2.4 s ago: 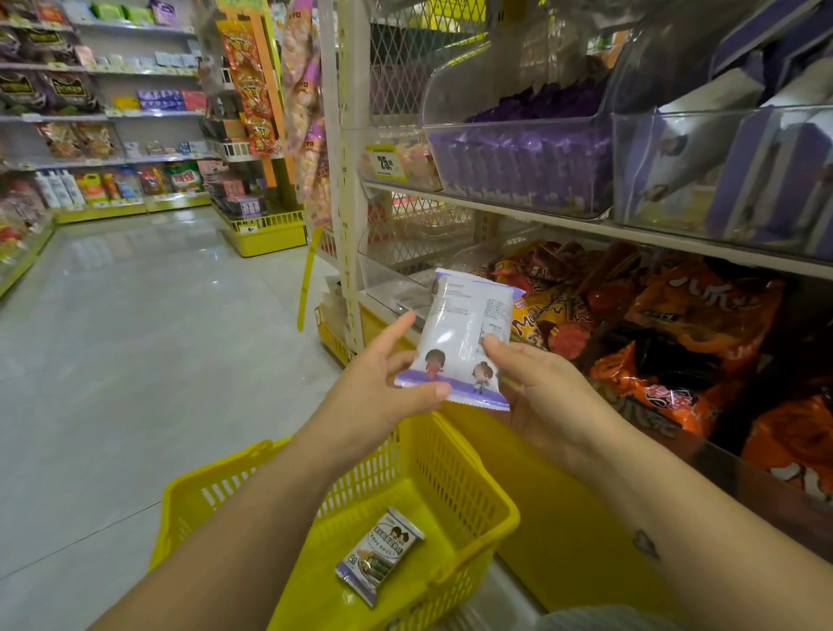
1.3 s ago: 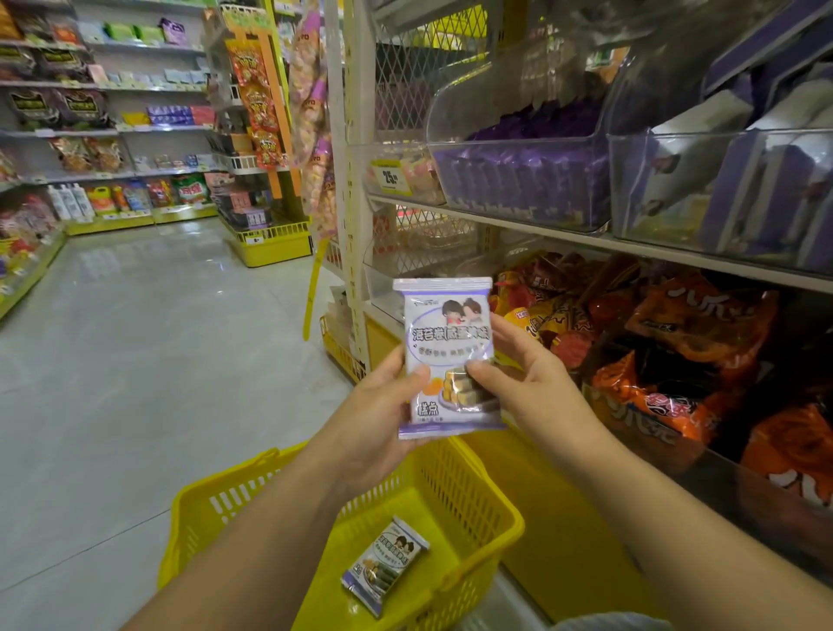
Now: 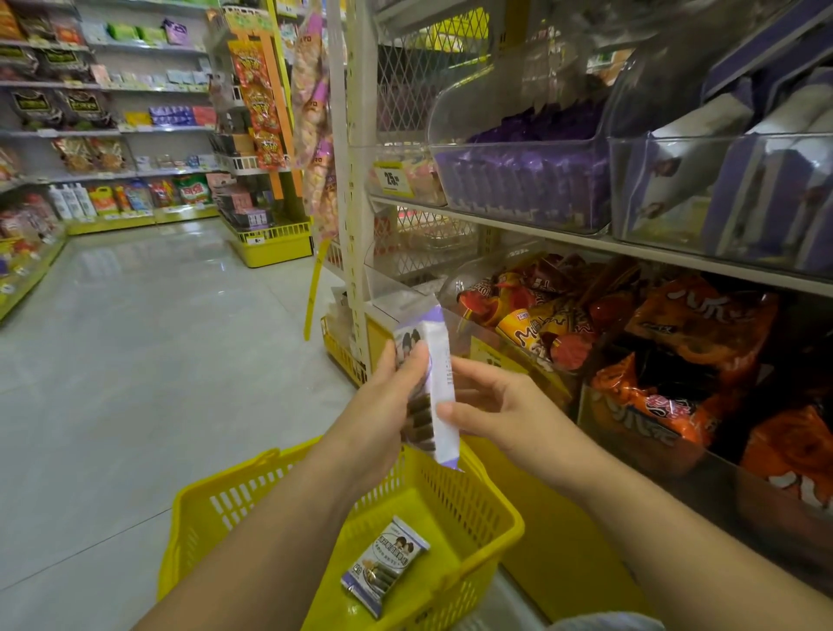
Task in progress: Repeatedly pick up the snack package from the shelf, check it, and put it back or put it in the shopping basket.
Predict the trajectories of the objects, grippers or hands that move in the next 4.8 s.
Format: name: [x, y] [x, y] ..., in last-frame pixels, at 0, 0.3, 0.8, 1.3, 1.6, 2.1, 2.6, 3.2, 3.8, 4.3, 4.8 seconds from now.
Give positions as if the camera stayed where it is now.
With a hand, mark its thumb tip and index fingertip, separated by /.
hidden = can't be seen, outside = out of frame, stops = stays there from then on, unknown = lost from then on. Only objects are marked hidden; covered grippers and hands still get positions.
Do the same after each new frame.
white and purple seaweed roll packet: [429, 388] [431, 402] [445, 393] [442, 399] [459, 388] [460, 372] [657, 135] [733, 70] [684, 132] [677, 153] [697, 163]
left hand: [428, 344]/[433, 329] [421, 352]/[445, 347] [438, 369]/[437, 339] [401, 364]/[417, 338] [458, 419]/[426, 325] [497, 365]/[475, 324] [584, 122]/[644, 112] [639, 154]/[676, 134] [605, 170]/[651, 127] [612, 158]/[659, 104] [680, 152]/[702, 152]
right hand: [440, 407]/[424, 357] [459, 378]/[447, 345] [437, 392]/[440, 366] [425, 407]/[431, 367] [447, 388]/[453, 361] [484, 357]/[451, 343] [729, 97]/[690, 59] outside [680, 87]/[691, 72] [679, 129]/[646, 138] [749, 154]/[684, 160]

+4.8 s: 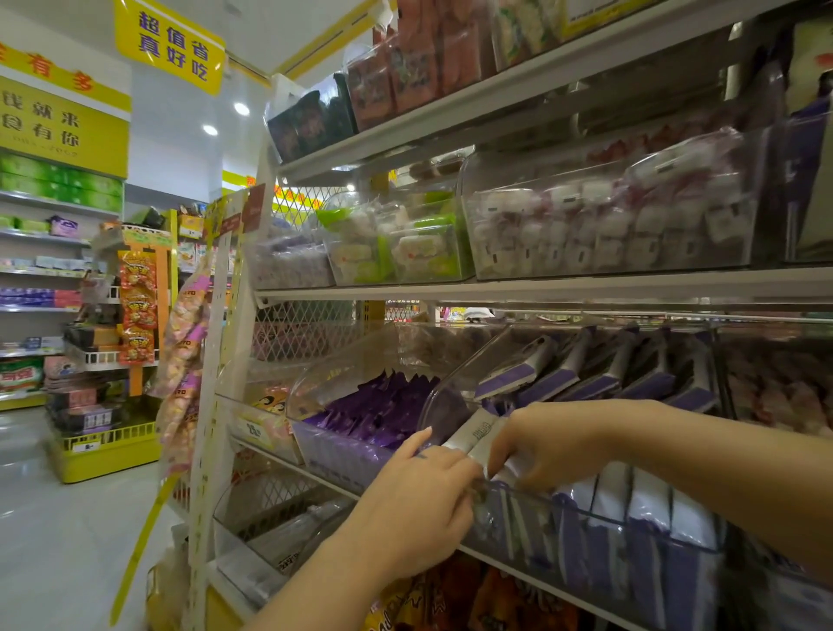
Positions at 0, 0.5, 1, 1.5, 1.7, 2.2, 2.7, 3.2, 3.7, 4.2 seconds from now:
white and purple seaweed roll packet: [515, 488] [516, 443] [415, 401] outside outside outside outside outside outside outside
left hand: [468, 484]/[486, 474] [472, 486]/[489, 458] [330, 379]/[379, 378] outside outside outside outside outside outside outside
right hand: [512, 487]/[477, 478] [499, 440]/[511, 442] [434, 396]/[425, 389] outside/[321, 630] outside outside outside outside outside outside

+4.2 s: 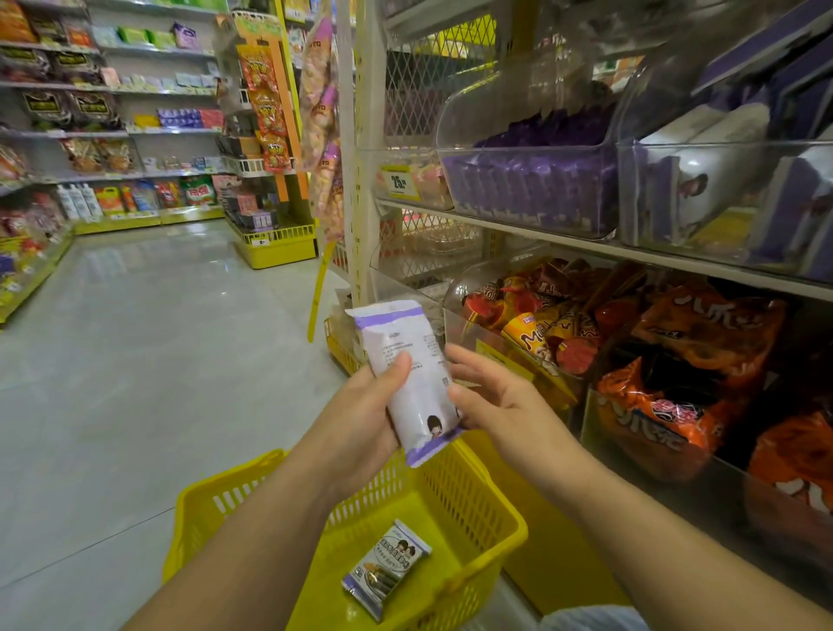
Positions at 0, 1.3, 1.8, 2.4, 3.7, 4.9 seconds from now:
white and purple seaweed roll packet: [409, 380] [431, 368] [444, 383] [433, 402] [601, 280] [749, 109]
left hand: [411, 357]/[429, 343] [434, 442]/[397, 318] [446, 401]/[443, 339] [405, 375]/[421, 366] [546, 264]/[589, 270] [668, 182]/[700, 135]
right hand: [447, 386]/[436, 343] [470, 417]/[451, 350] [437, 417]/[437, 344] [426, 435]/[414, 348] [628, 328]/[631, 281] [716, 68]/[721, 59]

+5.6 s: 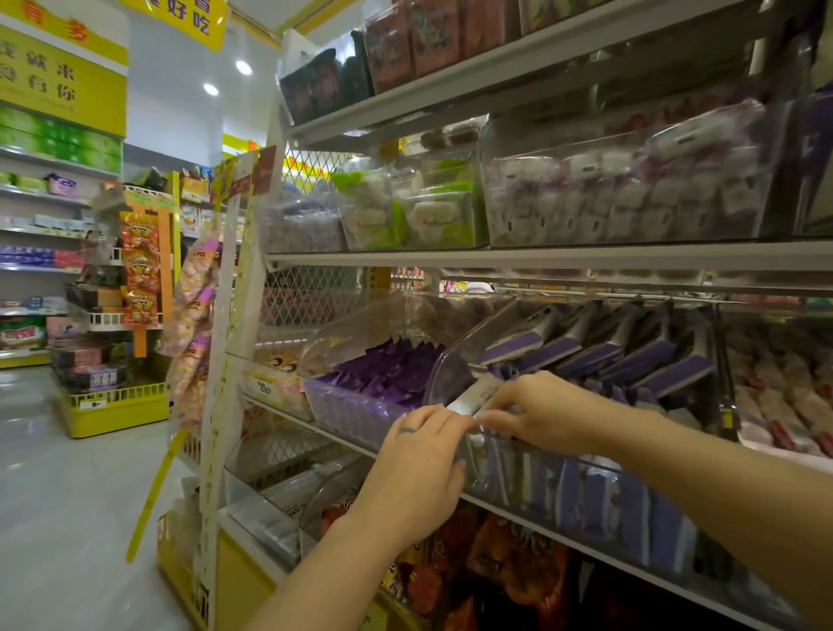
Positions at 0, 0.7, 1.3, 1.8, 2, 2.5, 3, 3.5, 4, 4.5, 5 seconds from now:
white and purple seaweed roll packet: [536, 479] [542, 460] [550, 406] [448, 395] [378, 459] outside outside outside outside outside [310, 629]
left hand: [466, 451]/[482, 413] [473, 443]/[501, 425] [471, 449]/[500, 423] [391, 364]/[457, 393] [349, 454]/[379, 450] outside outside outside outside/[230, 620] outside outside
right hand: [472, 415]/[492, 434] [531, 454]/[526, 456] [537, 371]/[528, 382] [502, 370]/[473, 377] [418, 475]/[392, 470] [324, 607]/outside [308, 624]/outside outside outside outside outside

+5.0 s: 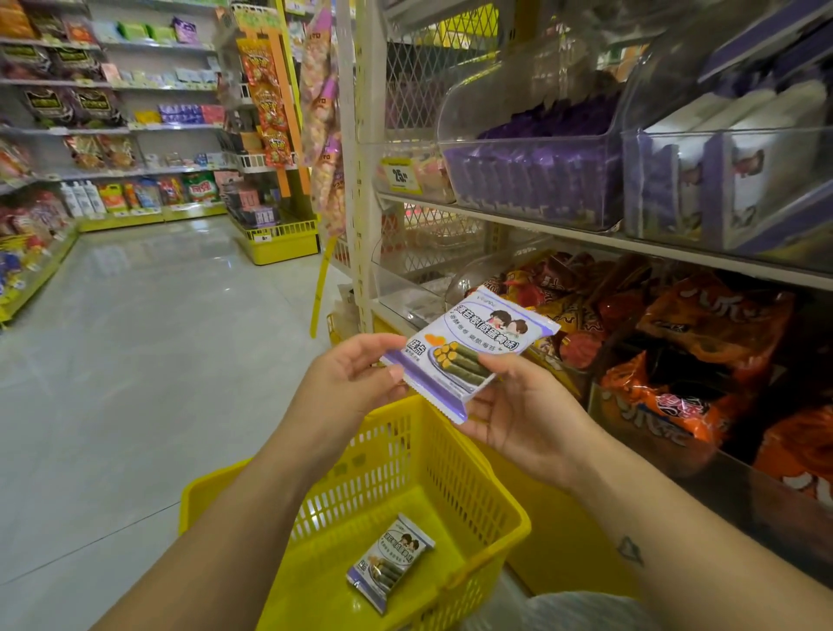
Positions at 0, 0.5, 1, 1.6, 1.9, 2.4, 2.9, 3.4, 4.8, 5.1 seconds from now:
white and purple seaweed roll packet: [471, 351] [430, 325] [455, 356] [438, 387] [452, 387] [438, 388] [433, 398] [434, 387] outside outside
left hand: [397, 371]/[409, 344] [459, 381]/[450, 324] [437, 412]/[442, 369] [420, 373]/[428, 363] [460, 399]/[447, 341] [435, 405]/[424, 342] [419, 406]/[423, 351] [415, 378]/[434, 366] [764, 115]/[813, 144] [829, 4]/[817, 58]
right hand: [468, 360]/[433, 354] [465, 343]/[439, 324] [475, 353]/[476, 311] [447, 381]/[437, 370] [450, 374]/[448, 374] [426, 401]/[433, 361] [415, 416]/[413, 357] [437, 386]/[410, 366] outside outside

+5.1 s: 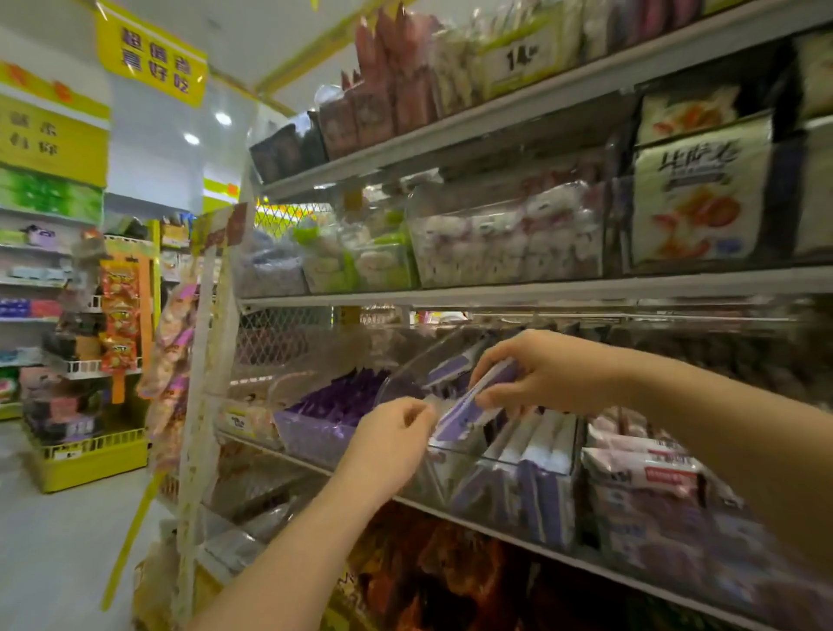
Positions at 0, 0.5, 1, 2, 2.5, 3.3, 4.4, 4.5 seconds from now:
white and purple seaweed roll packet: [471, 406] [450, 426] [460, 413] stops
white and purple seaweed roll packet: [478, 479] [478, 479] [478, 479] [477, 484] [477, 487] [447, 361] outside outside
left hand: [431, 402]/[439, 418] [431, 433]/[448, 412] [460, 442]/[477, 431] [448, 439]/[466, 428] [446, 440]/[464, 431] [415, 403]/[439, 412] outside outside
right hand: [468, 401]/[467, 399] [450, 442]/[456, 429] [489, 455]/[477, 460] [486, 452]/[477, 465] [481, 458]/[478, 467] [467, 328]/[459, 336] [295, 614]/outside [292, 620]/outside

